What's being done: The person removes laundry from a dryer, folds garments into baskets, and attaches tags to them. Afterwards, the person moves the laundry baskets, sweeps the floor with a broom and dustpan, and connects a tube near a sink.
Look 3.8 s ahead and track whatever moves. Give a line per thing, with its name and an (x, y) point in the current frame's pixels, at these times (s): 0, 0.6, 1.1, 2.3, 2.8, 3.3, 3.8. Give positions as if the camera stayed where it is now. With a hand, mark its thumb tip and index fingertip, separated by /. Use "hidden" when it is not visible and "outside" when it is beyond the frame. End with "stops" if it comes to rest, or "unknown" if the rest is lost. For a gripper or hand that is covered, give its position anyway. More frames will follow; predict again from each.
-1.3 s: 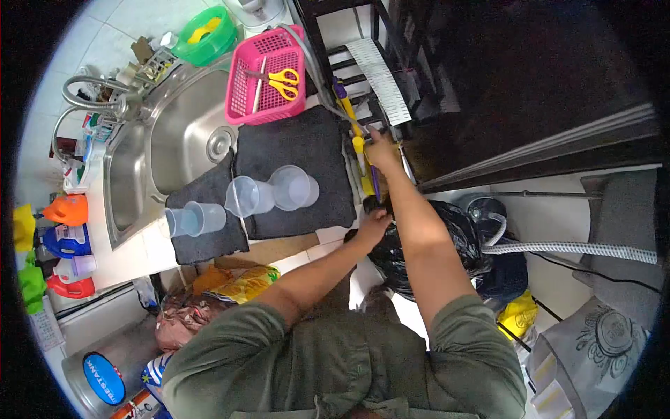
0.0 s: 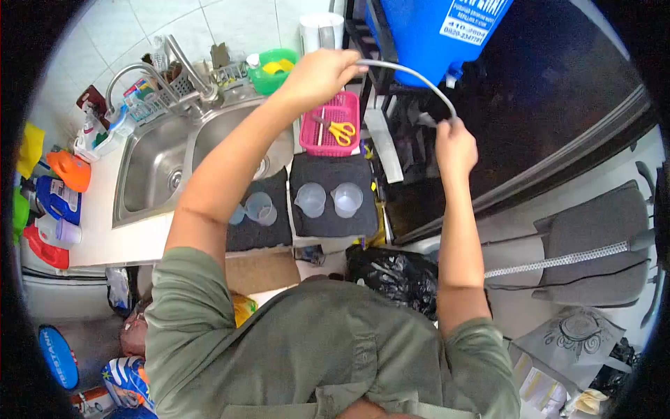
gray flexible tube: (385, 65) outside outside hidden hidden hidden hidden
left hand: (362, 68)/(350, 65) (282, 16)/(291, 16) (315, 1)/(319, 6) unknown
right hand: (442, 122)/(447, 129) outside outside outside unknown

